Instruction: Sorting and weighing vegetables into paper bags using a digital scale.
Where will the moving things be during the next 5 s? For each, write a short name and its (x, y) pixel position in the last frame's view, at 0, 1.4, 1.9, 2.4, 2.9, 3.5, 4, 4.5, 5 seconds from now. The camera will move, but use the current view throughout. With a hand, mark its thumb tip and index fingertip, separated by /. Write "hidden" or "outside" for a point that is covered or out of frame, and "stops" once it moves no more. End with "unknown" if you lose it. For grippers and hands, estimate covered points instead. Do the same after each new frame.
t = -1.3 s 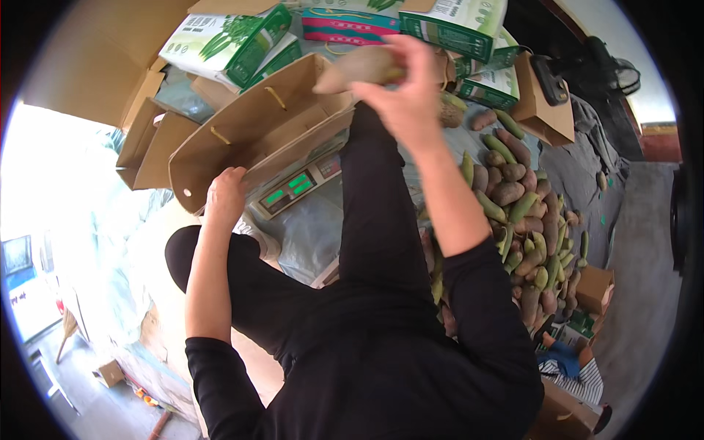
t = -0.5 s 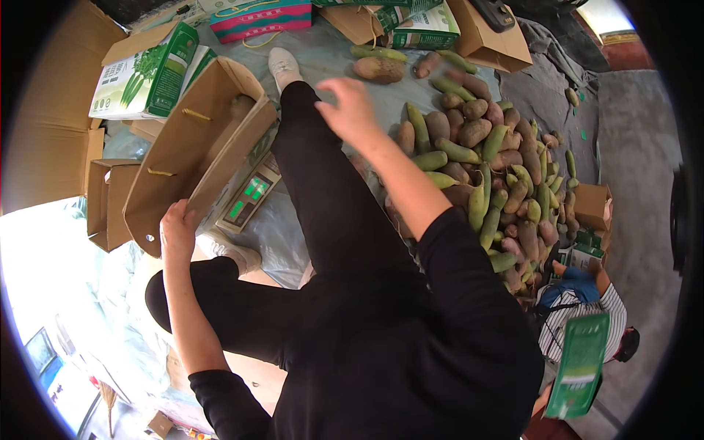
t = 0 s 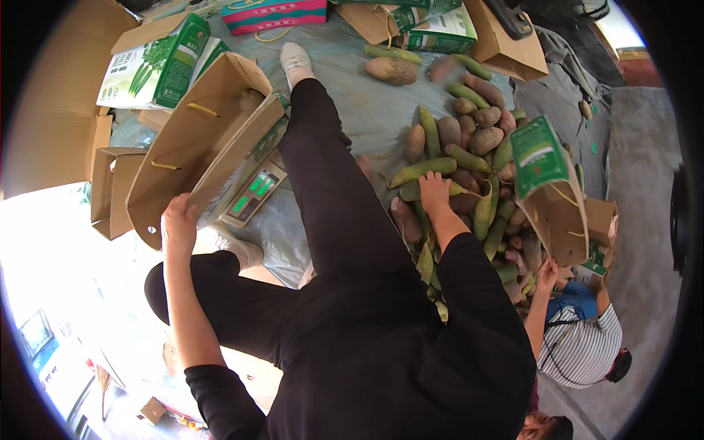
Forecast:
cardboard gift box with rope handles: (205, 148) (182, 180) (206, 137) (208, 148) (211, 148) (207, 144) (204, 147) (198, 156) (203, 150)
thick green radish: (418, 189) (163, 142) (192, 164) (209, 177) stops
long green radish with root tail: (424, 170) (424, 170) (424, 170) (424, 170) (423, 173) (417, 184) (420, 160) (239, 90) (202, 153)
left hand: (192, 207)/(189, 195) (201, 203)/(202, 196) (197, 204)/(200, 197) (192, 206)/(191, 195) (190, 206)/(188, 196) (191, 209)/(190, 197) (198, 208)/(199, 196) (200, 214)/(205, 198) (201, 209)/(206, 193)
right hand: (427, 191)/(425, 182) (197, 129)/(170, 111) (185, 191)/(176, 173) (389, 128)/(392, 119) (432, 188)/(447, 164) (441, 181)/(439, 176) (442, 182)/(447, 158) (321, 89)/(307, 44) (226, 130)/(208, 119)

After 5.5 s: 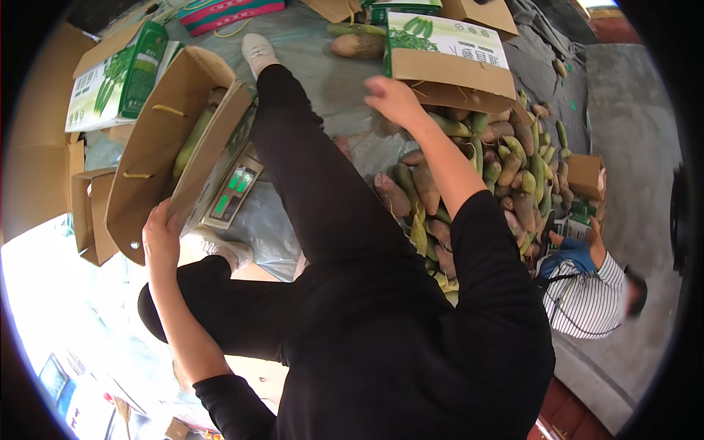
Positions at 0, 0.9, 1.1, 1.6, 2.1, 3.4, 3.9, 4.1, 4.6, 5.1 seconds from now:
cardboard gift box with rope handles: (181, 152) (175, 150) (174, 151) (165, 157) (167, 159) (181, 151) (175, 153) (183, 146) (167, 160) (164, 168)
stout brown radish: (427, 189) (423, 181) (417, 166) (270, 46) (148, 182) hidden hidden hidden (174, 192) (174, 192)
green radish: hidden hidden hidden hidden hidden (431, 218) (434, 216) (436, 216) (426, 159) (247, 39)
left hand: (171, 218)/(168, 199) (168, 218)/(161, 199) (170, 219)/(164, 208) (165, 236)/(161, 227) (168, 229)/(168, 222) (166, 231)/(157, 211) (167, 226)/(158, 208) (171, 228)/(163, 212) (174, 228)/(168, 219) (173, 227)/(168, 220)
right hand: (368, 101)/(368, 86) (414, 194)/(436, 183) (410, 181)/(430, 166) (316, 74)/(321, 16) (184, 172)/(157, 153) (411, 204)/(416, 203) (411, 216)/(413, 217) (416, 210)/(414, 215) (430, 130)/(427, 140) outside

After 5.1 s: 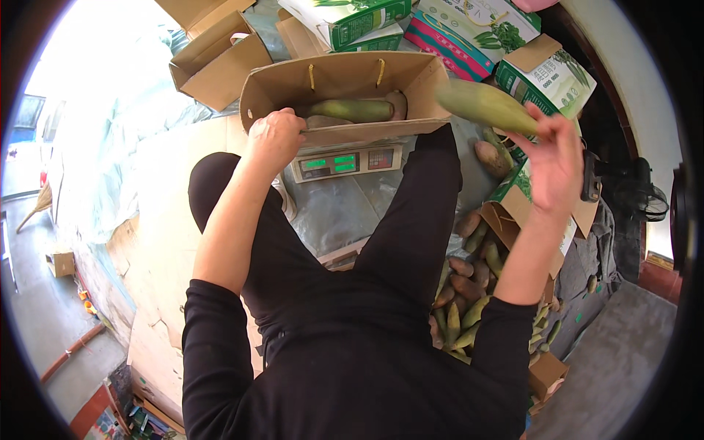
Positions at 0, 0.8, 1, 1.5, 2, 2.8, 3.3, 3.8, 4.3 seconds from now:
cardboard gift box with rope handles: (343, 99) (349, 103) (348, 103) (359, 104) (348, 97) stops
green radish: (486, 107) (385, 116) stops
yellow-green radish with root tail: (493, 306) (493, 306) (493, 306) (493, 306) (491, 302) (480, 294) (527, 158) (413, 87) (363, 108)
left hand: (298, 140)/(299, 131) (295, 138)/(297, 128) (291, 134)/(294, 121) (298, 132)/(298, 114) (290, 133)/(291, 115) (302, 143)/(302, 125) stops
right hand: (565, 126)/(546, 124) (495, 153)/(493, 146) (480, 213)/(479, 209) (430, 275)/(432, 275) (486, 289)/(499, 295) (496, 284)/(492, 281) (580, 173)/(567, 162) (425, 45)/(413, 54) (392, 82)/(388, 74)

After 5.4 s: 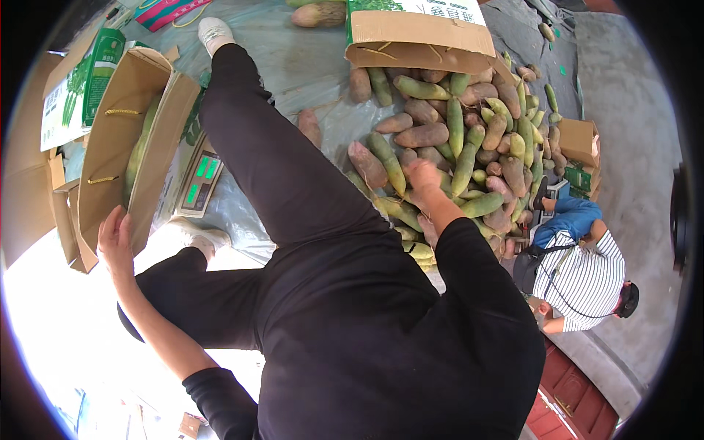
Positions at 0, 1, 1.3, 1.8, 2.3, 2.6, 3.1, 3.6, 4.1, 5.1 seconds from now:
cardboard gift box with rope handles: (137, 148) (126, 159) (125, 158) (126, 171) (127, 158) (129, 162) (136, 150) (138, 154) (133, 156) (125, 161)
long green radish: (438, 179) (439, 157) (365, 72) (128, 101) (132, 171) stops
brownish green radish: hidden hidden hidden hidden hidden hidden hidden (436, 158) (437, 159) (391, 121)
right hand: (417, 168)/(419, 168) (438, 162)/(432, 168) (375, 101)/(369, 84) (126, 119)/(120, 92) (265, 39)/(263, 32) (376, 126)/(372, 122) (396, 168)/(397, 168) (425, 175)/(422, 163) (437, 175)/(433, 168) (381, 119)/(378, 103)

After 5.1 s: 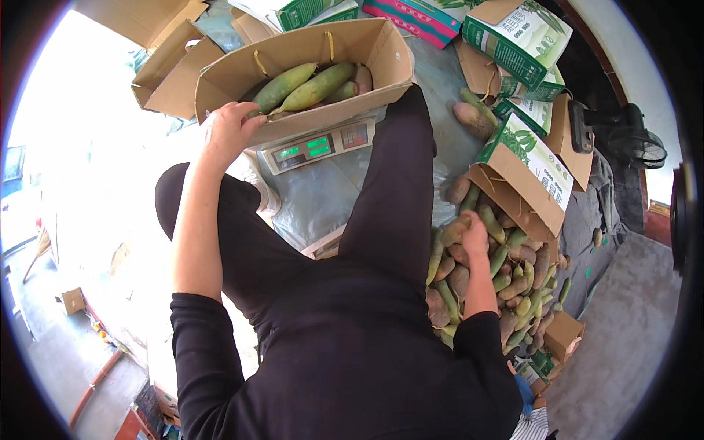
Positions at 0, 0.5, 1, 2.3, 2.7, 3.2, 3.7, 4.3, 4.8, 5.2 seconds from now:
cardboard gift box with rope handles: (306, 79) (302, 76) (297, 76) (297, 76) (278, 78) (162, 171) (205, 294) (196, 300) (205, 294) (195, 315)
brownish green radish: (456, 230) (436, 52) (354, 91) (354, 91) (354, 91) (354, 91) (354, 91) hidden hidden hidden
left hand: (263, 120)/(257, 108) (265, 120)/(260, 109) (270, 118)/(265, 109) (229, 110)/(223, 101) (210, 111)/(217, 115) (154, 219)/(161, 221) (186, 331)/(186, 331) (181, 223)/(171, 213) (231, 254)/(220, 242) (243, 272)/(238, 260)
right hand: (461, 225)/(466, 213) (447, 59)/(460, 31) (404, 71)/(408, 59) (400, 59)/(399, 56) (394, 46)/(390, 46) (241, 87)/(237, 74) (228, 260)/(226, 258) (165, 203)/(158, 198) (503, 107)/(499, 97) (495, 190)/(496, 185)

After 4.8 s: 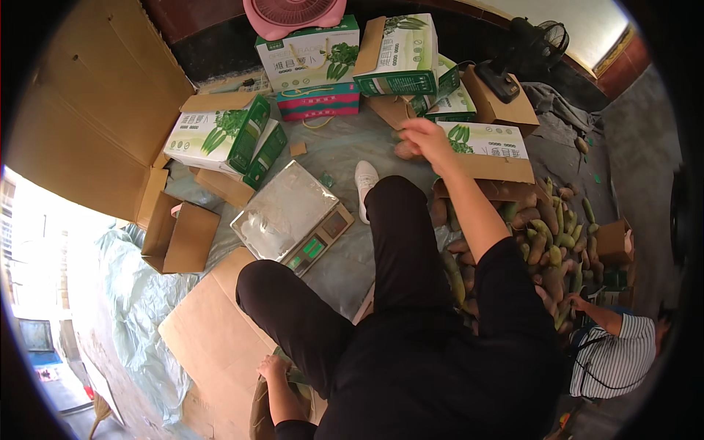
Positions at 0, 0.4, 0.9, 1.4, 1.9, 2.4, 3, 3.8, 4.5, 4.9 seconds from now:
cardboard gift box with rope handles: (280, 401) (280, 422) (300, 408) stops
cardboard gift box with rope handles: (487, 157) (482, 160) (483, 160) (498, 156) (382, 75) (241, 209) (256, 206) (257, 205) (260, 200) (254, 207)
pinkish brown radish: hidden hidden hidden hidden hidden hidden hidden (449, 271) (462, 269) (444, 182)
left hand: (288, 365)/(275, 360) (306, 375)/(297, 368) (199, 308)/(194, 299) (254, 272)/(247, 260) (255, 275)/(247, 262) (261, 266)/(246, 236) (268, 269)/(253, 238) (267, 257)/(258, 245) (275, 250)/(263, 234) (277, 251)/(265, 231)
right hand: (406, 135)/(401, 130) (459, 191)/(458, 186) (471, 169)/(471, 170) (520, 158)/(521, 156) (445, 86)/(439, 72) (278, 217)/(276, 217) (407, 167)/(402, 161) (436, 270)/(437, 267) (444, 266)/(445, 261) (439, 201)/(443, 176)

